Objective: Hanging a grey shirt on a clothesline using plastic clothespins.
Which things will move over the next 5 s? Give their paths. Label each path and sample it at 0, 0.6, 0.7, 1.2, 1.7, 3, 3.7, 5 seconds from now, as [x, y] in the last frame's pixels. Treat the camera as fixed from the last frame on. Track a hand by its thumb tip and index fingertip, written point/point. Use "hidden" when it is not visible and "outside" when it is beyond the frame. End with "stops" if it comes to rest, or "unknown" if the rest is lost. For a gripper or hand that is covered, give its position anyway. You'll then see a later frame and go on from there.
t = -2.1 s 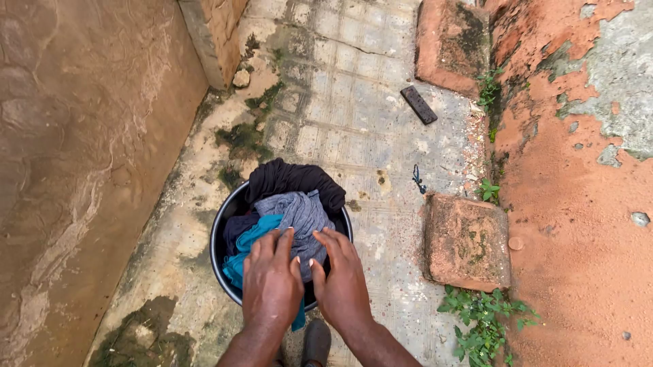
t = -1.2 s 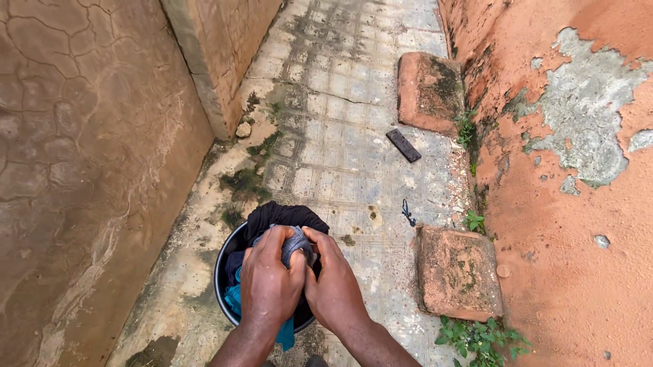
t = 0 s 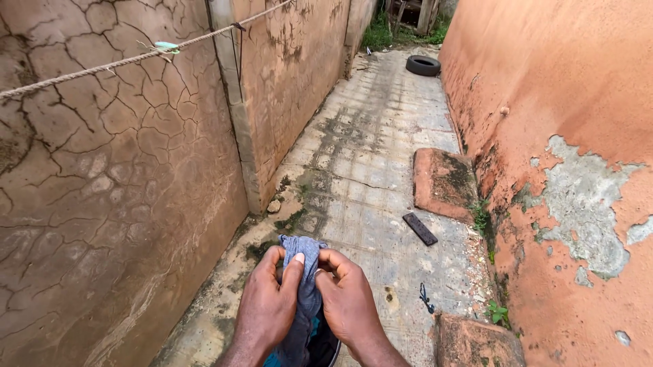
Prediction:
grey shirt: [303, 296] [297, 273] [294, 276] [288, 269] [291, 267] [284, 271] [270, 268] [272, 280]
left hand: [301, 254]/[291, 267] [288, 235]/[281, 247] [285, 240]/[279, 240] [274, 246]/[270, 232] [276, 242]/[256, 255] [257, 243]/[258, 227] [239, 216]/[242, 211] [263, 230]/[269, 238]
right hand: [314, 270]/[303, 263] [317, 238]/[312, 248] [307, 238]/[308, 244] [299, 236]/[306, 239] [306, 241]/[319, 258] [298, 215]/[303, 190] [279, 228]/[280, 202] [299, 209]/[293, 213]

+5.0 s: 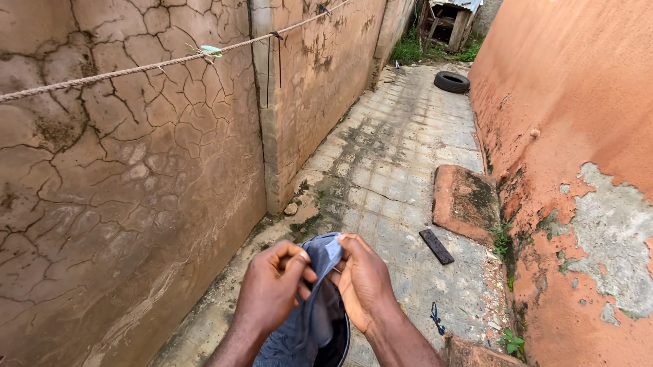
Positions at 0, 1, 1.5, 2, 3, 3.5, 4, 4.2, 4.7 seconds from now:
grey shirt: [309, 311] [298, 307] [311, 289] [304, 285] [288, 287] [307, 291] [297, 284] [280, 297] [291, 285]
left hand: [305, 257]/[309, 265] [268, 227]/[279, 232] [320, 282]/[308, 280] [273, 244]/[285, 238] [265, 231]/[282, 236] [321, 278]/[294, 247] [274, 244]/[288, 240] [272, 237]/[289, 244] [292, 246]/[296, 237]
right hand: [343, 237]/[335, 241] [303, 287]/[307, 288] [340, 234]/[338, 240] [331, 256]/[342, 253] [307, 279]/[308, 274] [336, 241]/[335, 234] [321, 252]/[331, 238] [296, 273]/[302, 273] [313, 269]/[312, 263]

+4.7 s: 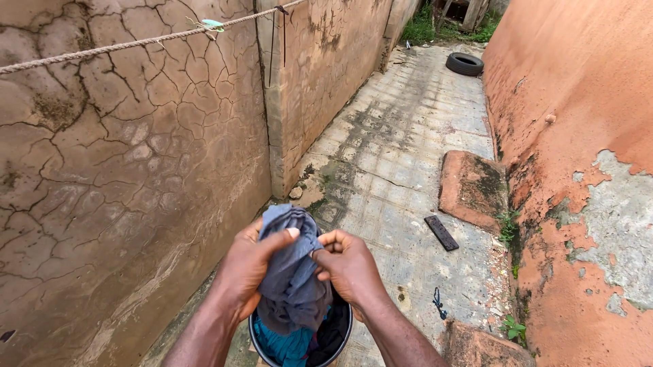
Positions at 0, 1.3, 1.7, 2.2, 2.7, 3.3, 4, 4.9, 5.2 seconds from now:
grey shirt: [292, 271] [276, 279] [294, 266] [284, 261] [296, 263] [283, 280] [290, 285] [304, 280] [305, 259]
left hand: [293, 232]/[297, 223] [282, 226]/[277, 208] [299, 241]/[290, 219] [256, 213]/[255, 198] [276, 226]/[268, 203] [306, 221]/[291, 241] [292, 229]/[279, 229] [312, 237]/[314, 246] [296, 207]/[305, 193]
right hand: [314, 256]/[314, 249] [303, 274]/[301, 267] [340, 225]/[334, 222] [328, 241]/[332, 231] [359, 212]/[344, 217] [289, 274]/[316, 252] [306, 258]/[310, 261] [329, 229]/[327, 232] [335, 225]/[309, 254]

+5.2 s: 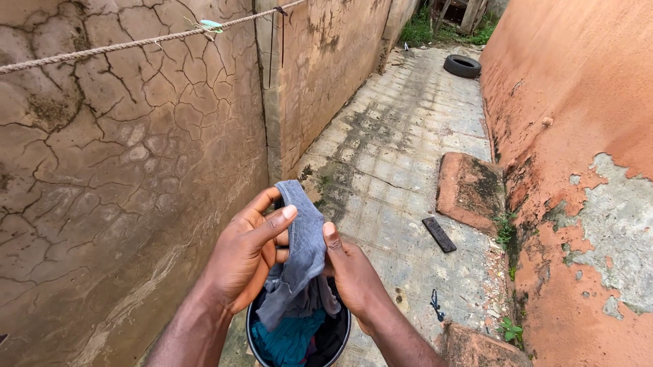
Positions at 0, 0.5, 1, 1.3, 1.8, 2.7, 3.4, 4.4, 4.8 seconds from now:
grey shirt: [300, 260] [305, 257] [312, 257] [315, 250] [297, 275] [316, 256] [304, 261] [308, 268] [301, 261]
left hand: [290, 207]/[300, 193] [288, 240]/[283, 202] [282, 231]/[279, 244] [278, 244]/[273, 251] [275, 215]/[276, 218] [291, 259]/[292, 268] [266, 207]/[268, 216] [295, 237]/[282, 186] [289, 235]/[242, 155]
right hand: [330, 226]/[304, 255] [325, 219]/[313, 210] [341, 210]/[330, 196] [353, 198]/[343, 190] [299, 244]/[320, 206] [332, 238]/[364, 184] [339, 216]/[350, 203] [339, 236]/[342, 197] [338, 219]/[337, 202]

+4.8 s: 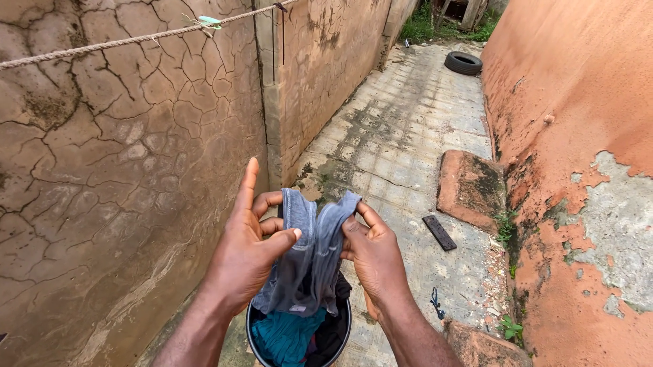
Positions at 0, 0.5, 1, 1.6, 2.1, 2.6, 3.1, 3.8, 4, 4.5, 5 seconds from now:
grey shirt: [306, 260] [304, 274] [309, 266] [319, 270] [305, 266] [310, 263] [318, 275] [277, 270] [284, 259] [264, 246] [277, 248]
left hand: [294, 233]/[247, 153] [276, 213]/[272, 184] [311, 226]/[295, 207] [327, 242]/[320, 232] [311, 214]/[308, 220] [272, 202]/[272, 186] [295, 253]/[279, 215] [180, 216]/[163, 228] [187, 201]/[186, 207] [171, 175]/[179, 185] [197, 189]/[206, 202]
right hand: [343, 218]/[342, 201] [350, 215]/[363, 209] [341, 219]/[349, 174] [340, 219]/[348, 198] [310, 245]/[312, 225] [374, 193]/[364, 205] [364, 163]/[359, 175] [321, 274]/[333, 200] [355, 241]/[357, 221] [360, 177]/[356, 170] [374, 144]/[380, 142]

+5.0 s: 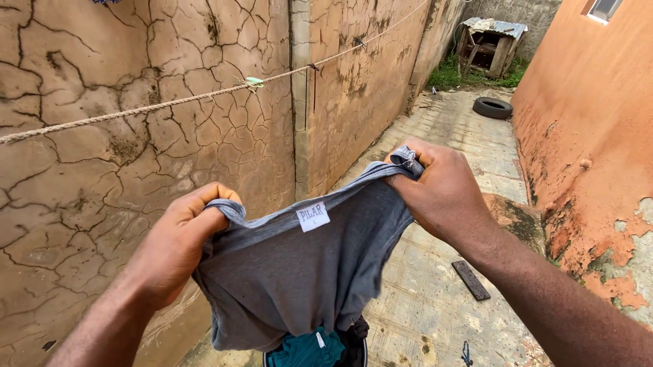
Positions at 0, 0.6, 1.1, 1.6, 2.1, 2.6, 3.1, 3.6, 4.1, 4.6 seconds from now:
grey shirt: [298, 265] [305, 257] [295, 222] [293, 210] [247, 208] outside hidden hidden hidden hidden
left hand: [232, 211]/[239, 222] [242, 214]/[233, 196] [195, 163]/[174, 171] [121, 137]/[150, 119] [104, 225]/outside unknown
right hand: [387, 173]/[393, 172] [384, 155]/[391, 156] [384, 133]/[393, 154] [381, 84]/[370, 87] [352, 77]/[365, 61] [184, 106]/[204, 138] unknown

